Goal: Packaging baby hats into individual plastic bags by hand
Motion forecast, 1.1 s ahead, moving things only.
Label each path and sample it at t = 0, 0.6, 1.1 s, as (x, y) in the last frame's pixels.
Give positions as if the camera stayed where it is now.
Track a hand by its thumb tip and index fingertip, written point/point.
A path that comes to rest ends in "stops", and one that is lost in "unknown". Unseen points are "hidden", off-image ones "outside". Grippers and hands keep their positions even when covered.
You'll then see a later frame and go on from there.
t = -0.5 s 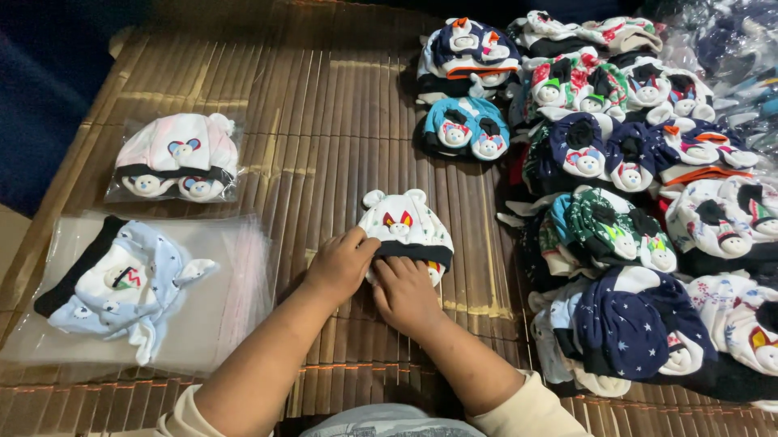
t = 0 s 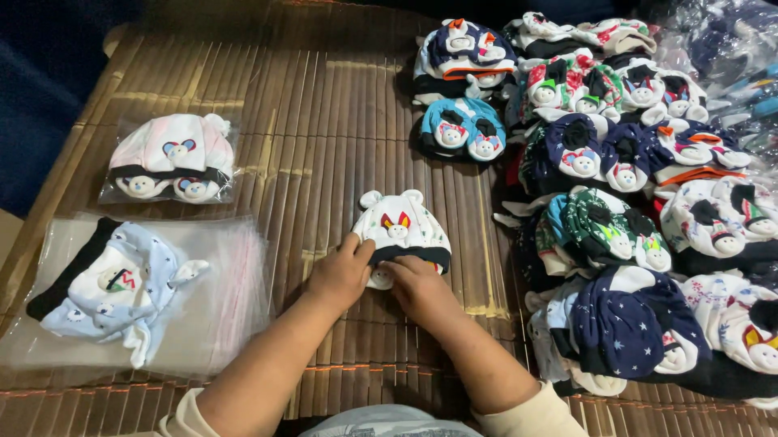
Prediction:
left hand: (364, 263)/(368, 249) (357, 267)/(349, 248) (356, 267)/(357, 251)
right hand: (393, 282)/(386, 267) (434, 270)/(429, 254) (433, 273)/(429, 252)

